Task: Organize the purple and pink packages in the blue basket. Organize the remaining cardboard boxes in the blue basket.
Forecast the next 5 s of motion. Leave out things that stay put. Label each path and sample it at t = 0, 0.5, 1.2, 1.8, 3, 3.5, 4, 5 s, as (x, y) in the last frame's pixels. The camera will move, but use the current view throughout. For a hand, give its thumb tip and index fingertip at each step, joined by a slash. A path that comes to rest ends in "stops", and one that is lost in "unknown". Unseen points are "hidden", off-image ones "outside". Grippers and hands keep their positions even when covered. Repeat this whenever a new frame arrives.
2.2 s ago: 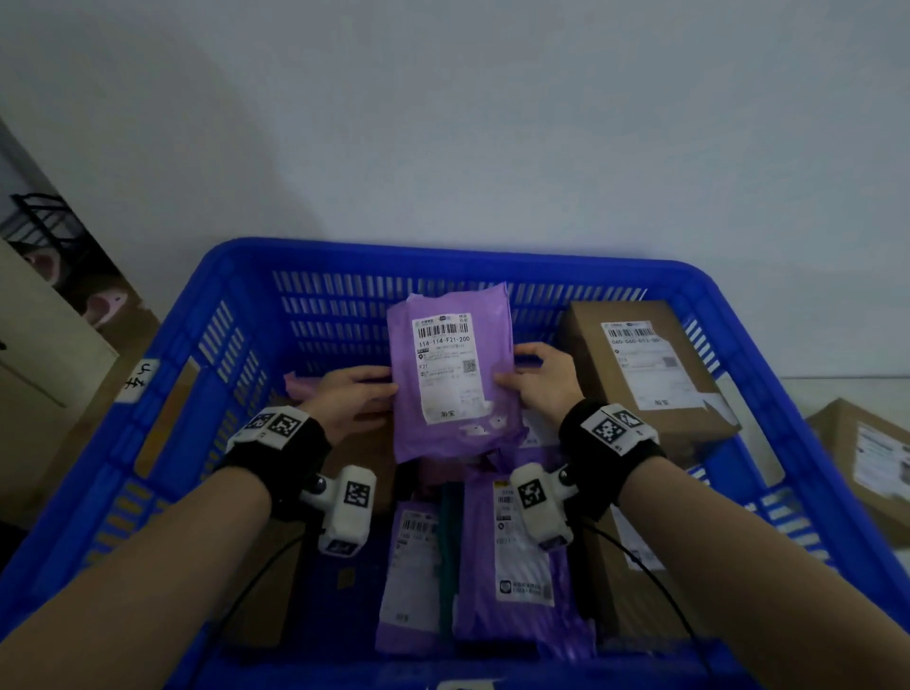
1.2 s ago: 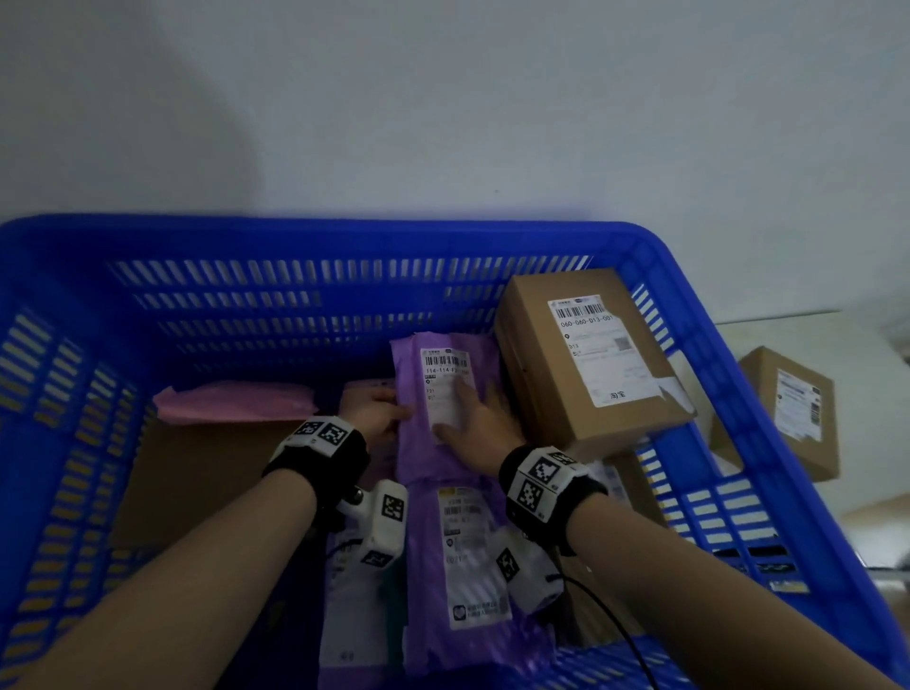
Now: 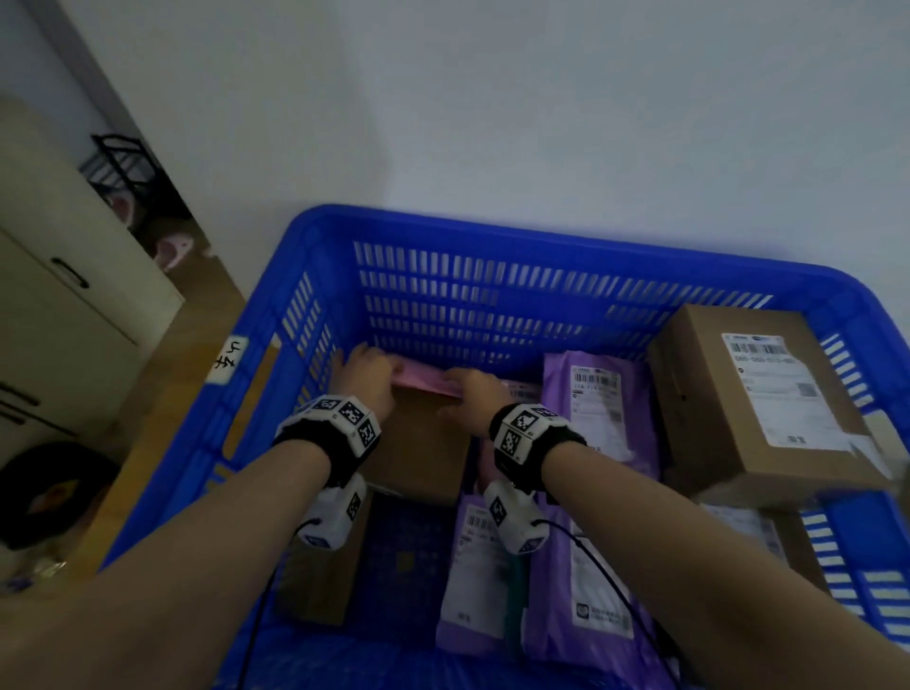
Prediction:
pink mailer bag: (422, 377) (422, 358) (509, 338) (579, 382) (620, 586) (619, 601) stops
medium cardboard box with torn tape: (417, 445) (417, 445) (417, 445) (417, 445) (417, 445) (425, 454) (408, 440) (458, 371)
left hand: (378, 384)/(401, 361) (387, 330)/(394, 330) (453, 256)/(457, 265) (496, 381)/(496, 342) (546, 551)/(546, 547) (422, 439)/(395, 406) (361, 438)/(352, 436) (416, 366)/(365, 346)
right hand: (442, 410)/(442, 373) (467, 341)/(453, 348) (577, 338)/(569, 307) (635, 389)/(635, 337) (669, 560)/(704, 577) (494, 441)/(505, 435) (444, 477)/(460, 446) (520, 386)/(515, 367)

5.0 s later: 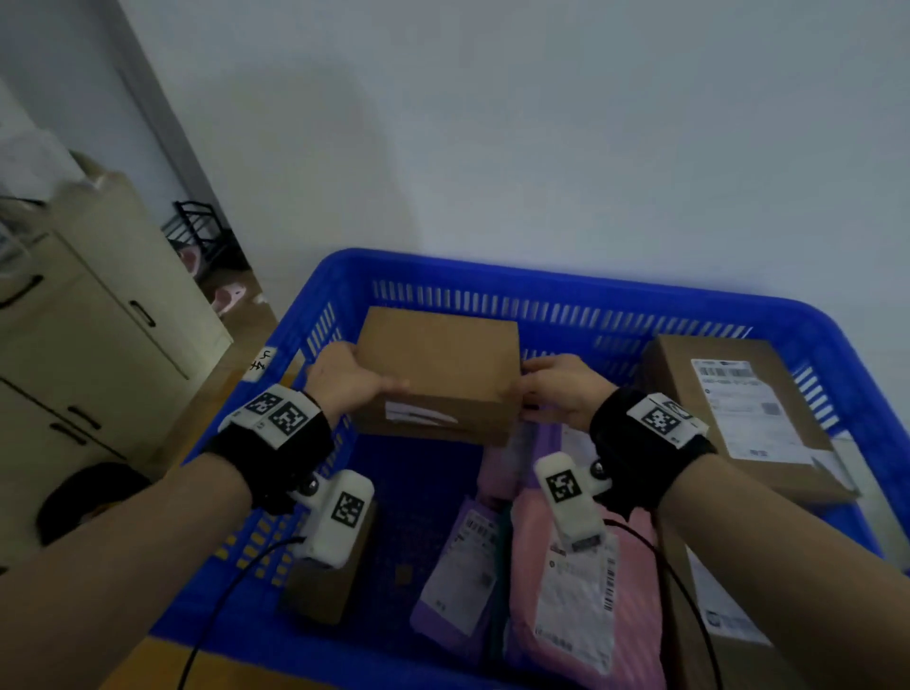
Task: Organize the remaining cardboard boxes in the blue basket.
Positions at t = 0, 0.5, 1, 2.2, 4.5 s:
medium cardboard box with torn tape: (438, 373) (471, 316) (474, 317) (422, 391) (431, 419)
small flat cardboard box: (328, 572) (328, 572) (328, 572) (328, 572) (380, 503)
left hand: (413, 378)/(373, 363) (388, 283)/(368, 268) (335, 267)/(369, 285) (366, 365)/(352, 370) (369, 468)/(355, 478)
right hand: (501, 397)/(500, 383) (543, 342)/(558, 289) (548, 349)/(574, 261) (482, 402)/(484, 392) (399, 480)/(405, 486)

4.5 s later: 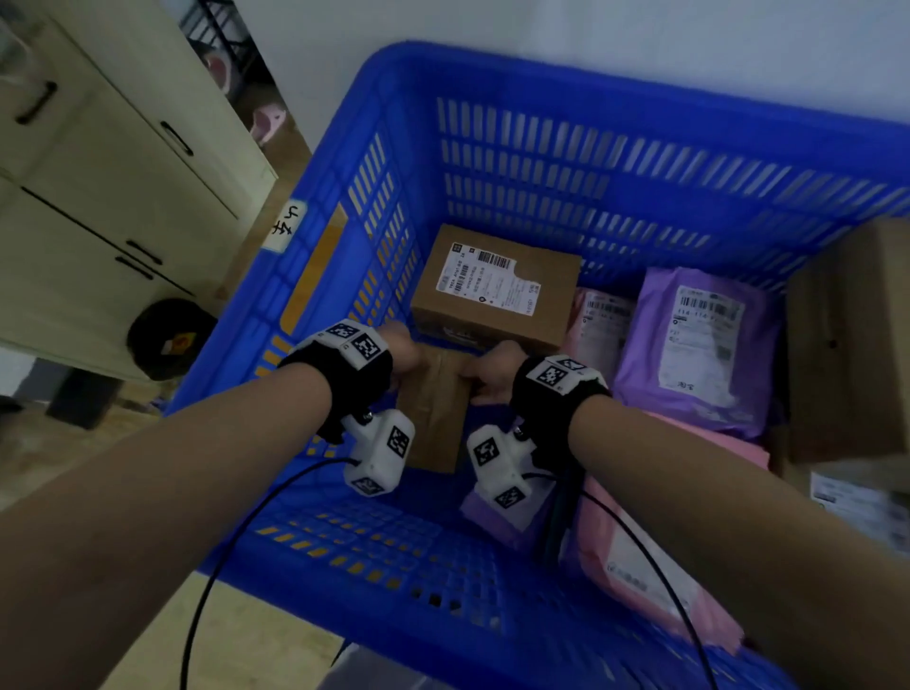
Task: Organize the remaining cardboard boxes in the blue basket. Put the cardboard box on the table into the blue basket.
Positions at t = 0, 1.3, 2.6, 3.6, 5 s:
small flat cardboard box: (435, 405) (586, 226) (478, 238) hidden hidden
left hand: (422, 357)/(406, 365) (531, 242)/(498, 131) (431, 269)/(439, 244) (720, 174)/(722, 144) outside
right hand: (455, 371)/(461, 375) (665, 179)/(673, 162) (519, 267)/(522, 262) (809, 232)/(823, 200) outside

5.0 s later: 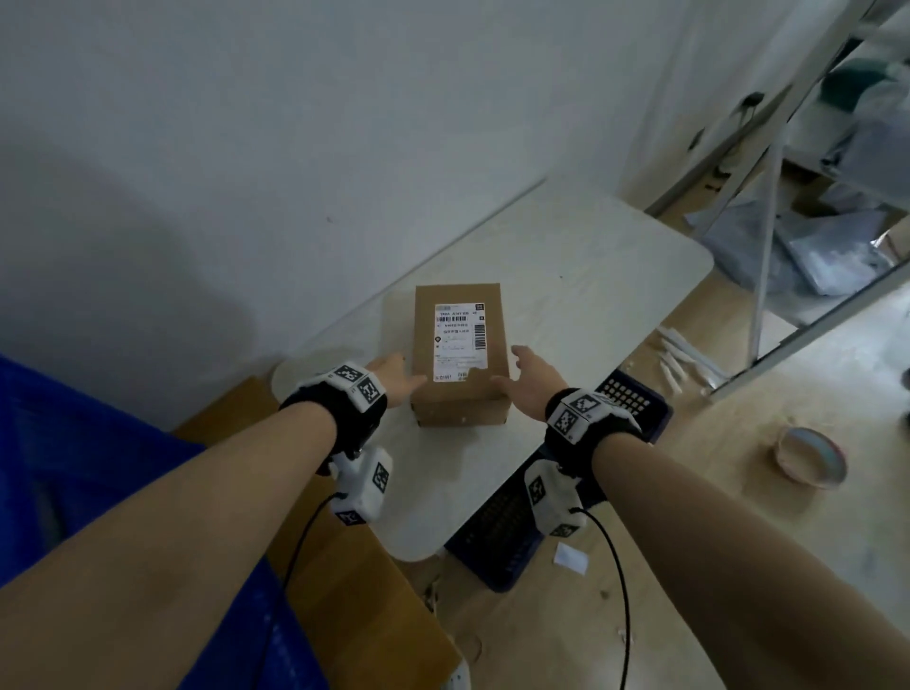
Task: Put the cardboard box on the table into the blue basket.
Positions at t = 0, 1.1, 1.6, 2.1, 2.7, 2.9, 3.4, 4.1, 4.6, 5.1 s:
cardboard box with notched white label: (459, 351) hidden hidden hidden hidden outside outside outside outside outside
left hand: (426, 376)/(399, 358) outside unknown
right hand: (493, 377)/(516, 348) (253, 382)/(305, 281) unknown

